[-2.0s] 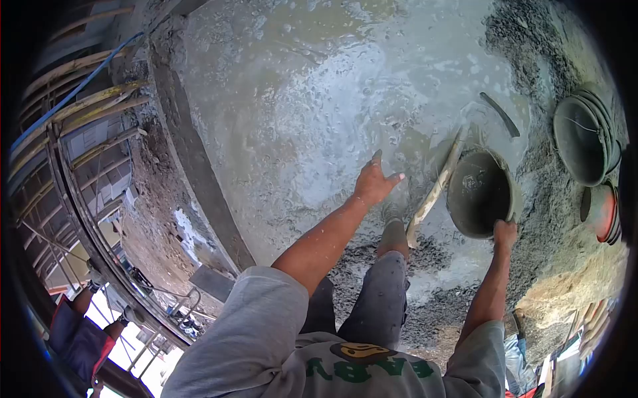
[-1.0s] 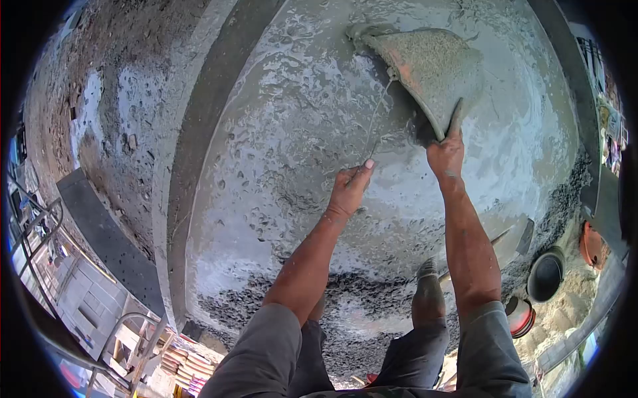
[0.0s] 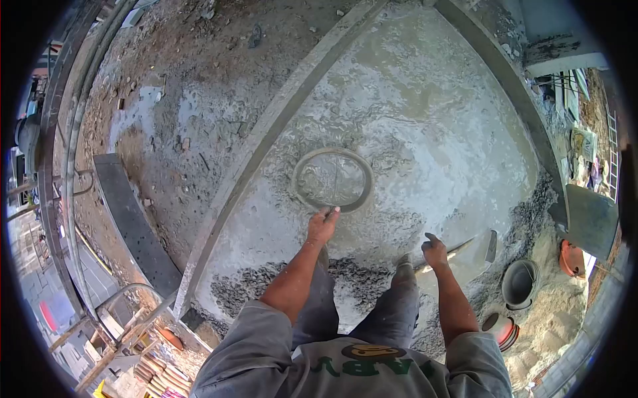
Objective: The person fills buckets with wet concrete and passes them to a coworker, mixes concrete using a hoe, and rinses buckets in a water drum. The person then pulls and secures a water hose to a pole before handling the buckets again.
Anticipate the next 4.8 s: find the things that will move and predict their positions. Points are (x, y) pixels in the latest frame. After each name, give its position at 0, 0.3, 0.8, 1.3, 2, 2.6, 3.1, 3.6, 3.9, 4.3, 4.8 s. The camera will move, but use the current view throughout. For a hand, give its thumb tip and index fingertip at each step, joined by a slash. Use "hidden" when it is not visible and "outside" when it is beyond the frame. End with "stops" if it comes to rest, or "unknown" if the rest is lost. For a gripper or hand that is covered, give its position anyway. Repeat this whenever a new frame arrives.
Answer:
cement-coated bucket with wire handle: (332, 181) (332, 181) outside hidden hidden hidden hidden hidden hidden hidden hidden
wooden-handled hoe: (454, 253) (454, 253) (454, 253) (454, 253) (454, 253) (456, 254) (478, 241) (474, 227) (399, 283) (300, 322) (344, 192)
left hand: (334, 208)/(330, 214) (334, 180)/(333, 189) unknown
right hand: (426, 245)/(426, 234) (444, 295)/(448, 282) (478, 327)/(481, 314) (420, 372)/(422, 366) (465, 330)/(465, 325) (457, 269)/(454, 269) (480, 246)/(476, 249) (486, 236)/(477, 231) (431, 303)/(426, 297) (302, 334)/(301, 331) (359, 212)/(359, 209)

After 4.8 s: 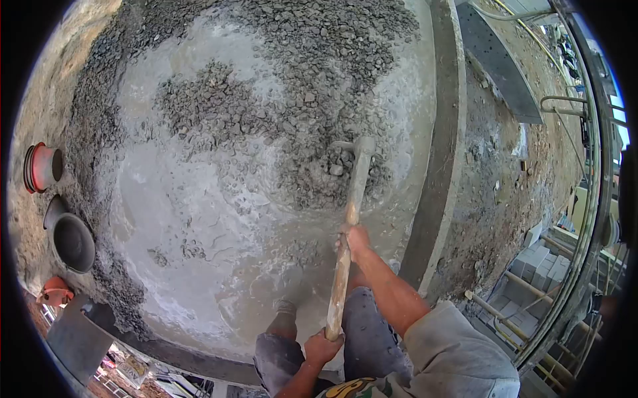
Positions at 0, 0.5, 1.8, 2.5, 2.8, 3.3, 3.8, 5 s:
wooden-handled hoe: (351, 224) (405, 66) (361, 173) (306, 307) (348, 184) (274, 244) (316, 269) (279, 282)
left hand: (345, 334)/(329, 329) (389, 148)/(374, 146) (335, 285)/(325, 279) outside/(279, 390) (317, 309)/(306, 302) (292, 338)/(286, 341) (293, 380)/(283, 373) (284, 368)/(284, 368)
right hand: (338, 229)/(340, 231) (402, 35)/(403, 44) (346, 168)/(345, 173) (294, 313)/(295, 315) (314, 207)/(317, 208) (260, 240)/(262, 241) (276, 301)/(281, 300) (268, 274)/(270, 274)

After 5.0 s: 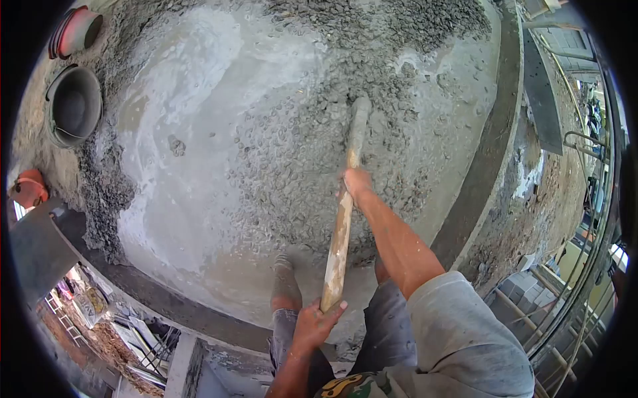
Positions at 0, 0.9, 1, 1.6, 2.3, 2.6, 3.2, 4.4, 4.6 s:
wooden-handled hoe: (348, 189) (390, 125) (396, 114) (368, 183) (334, 300) (424, 198) (391, 195) (321, 99) (300, 127)
left hand: (345, 303)/(335, 308) (416, 206)/(414, 226) (443, 179)/(440, 201) (379, 283)/(373, 285) (298, 393)/(288, 387) (374, 321)/(357, 312) (387, 285)/(378, 291) (320, 207)/(321, 214) (310, 206)/(318, 224)
right hand: (341, 174)/(340, 176) (374, 110)/(376, 110) (375, 96)/(376, 98) (364, 155)/(372, 149) (327, 289)/(338, 281) (419, 188)/(430, 176) (387, 170)/(390, 169) (313, 59)/(318, 58) (294, 95)/(305, 89)

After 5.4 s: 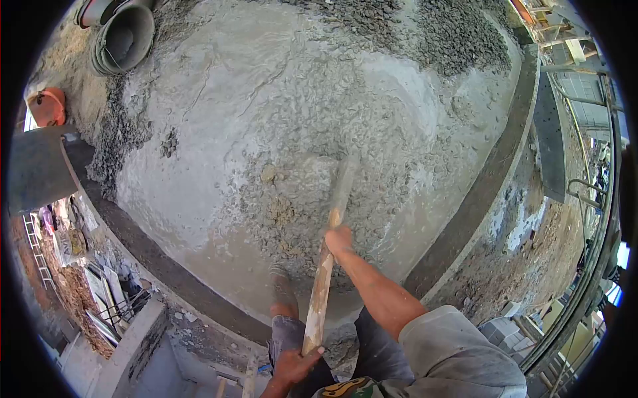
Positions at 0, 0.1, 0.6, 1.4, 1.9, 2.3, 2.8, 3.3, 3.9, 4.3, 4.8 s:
wooden-handled hoe: (330, 244) (337, 265) (370, 57) (321, 128) (330, 256) (396, 165) (351, 164) (335, 279) (506, 220) (521, 217) (543, 215)
left hand: (319, 351)/(309, 361) (312, 376)/(303, 375) (345, 172)/(342, 186) (320, 199)/(329, 220) (321, 361)/(305, 368) (342, 301)/(333, 296) (342, 243)/(348, 260) (305, 381)/(285, 386) (479, 301)/(453, 302) (251, 339)/(267, 340) (215, 337)/(230, 337)
right hand: (326, 231)/(329, 231) (329, 254)/(333, 249) (365, 36)/(372, 38) (326, 105)/(333, 104) (324, 243)/(325, 245) (381, 160)/(387, 160) (351, 137)/(356, 138) (326, 265)/(326, 264) (492, 228)/(492, 228) (517, 240)/(519, 242) (533, 236)/(542, 224)

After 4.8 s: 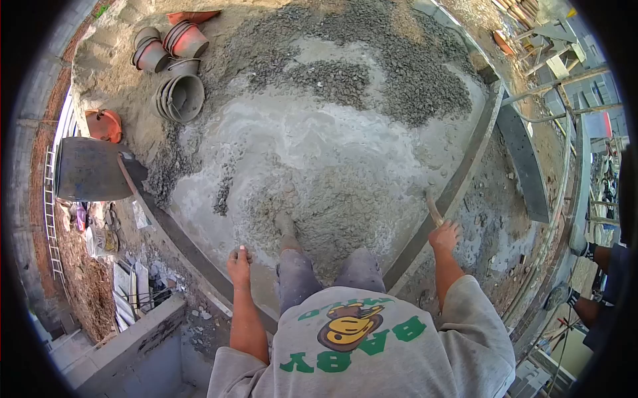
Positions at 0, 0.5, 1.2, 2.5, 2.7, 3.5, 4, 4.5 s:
cement-stained orange bucket with wire handle: (185, 97) (185, 97) (185, 97) (175, 97) (149, 101) (43, 161) (78, 162) (92, 169)
left hand: (242, 247)/(247, 253) (211, 204)/(213, 211) (211, 231)/(216, 236) (158, 122)/(159, 136) (148, 134)/(152, 147) (41, 176)/(44, 171) (70, 176)/(72, 177) (79, 174)/(81, 175)
right hand: (438, 231)/(449, 223) (364, 197)/(373, 190) (314, 156)/(320, 154) (163, 82)/(165, 80) (134, 85)/(136, 83) (36, 149)/(36, 146) (68, 165)/(70, 165) (88, 169)/(88, 165)

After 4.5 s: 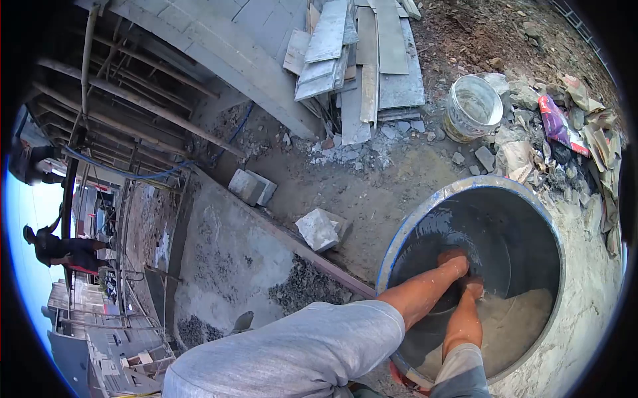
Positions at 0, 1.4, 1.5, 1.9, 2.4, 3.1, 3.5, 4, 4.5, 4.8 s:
cement-stained orange bucket with wire handle: (461, 274) (265, 328) (227, 292) (210, 291) (169, 273) outside (479, 289) (441, 280) (447, 278) (457, 298)

